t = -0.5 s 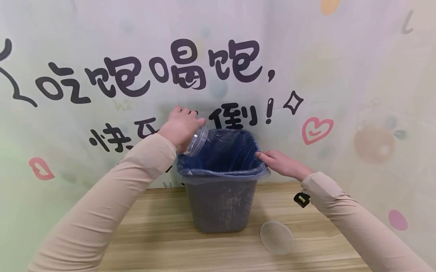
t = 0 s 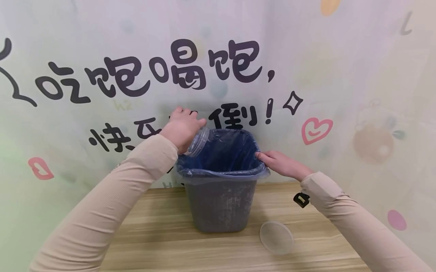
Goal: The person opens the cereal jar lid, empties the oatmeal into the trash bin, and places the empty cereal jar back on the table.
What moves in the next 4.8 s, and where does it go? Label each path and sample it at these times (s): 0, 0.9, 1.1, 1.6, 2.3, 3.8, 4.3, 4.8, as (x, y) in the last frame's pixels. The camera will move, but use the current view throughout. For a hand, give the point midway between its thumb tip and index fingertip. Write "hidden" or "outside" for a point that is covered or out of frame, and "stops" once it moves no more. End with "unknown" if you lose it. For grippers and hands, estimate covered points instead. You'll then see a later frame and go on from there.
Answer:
left hand: (190, 136) (193, 137) (193, 137) (194, 138) (196, 137) (206, 132) (202, 132) (193, 135)

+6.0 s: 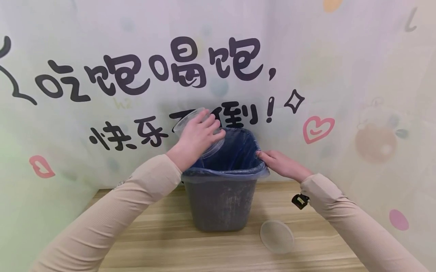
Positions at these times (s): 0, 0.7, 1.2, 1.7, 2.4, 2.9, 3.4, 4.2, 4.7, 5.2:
clear plastic cereal jar: (199, 134) (203, 119) (209, 132) (201, 140) (180, 126) (173, 131) (165, 138) (153, 163) (159, 190) (164, 211)
left hand: (211, 134) (208, 118) (218, 129) (208, 135) (184, 124) (173, 130) (163, 137) (152, 158) (159, 185) (163, 207)
right hand: (258, 160) (257, 159) (258, 159) (258, 160) (259, 160) (260, 159) (261, 160) (260, 160) (266, 171) (264, 195)

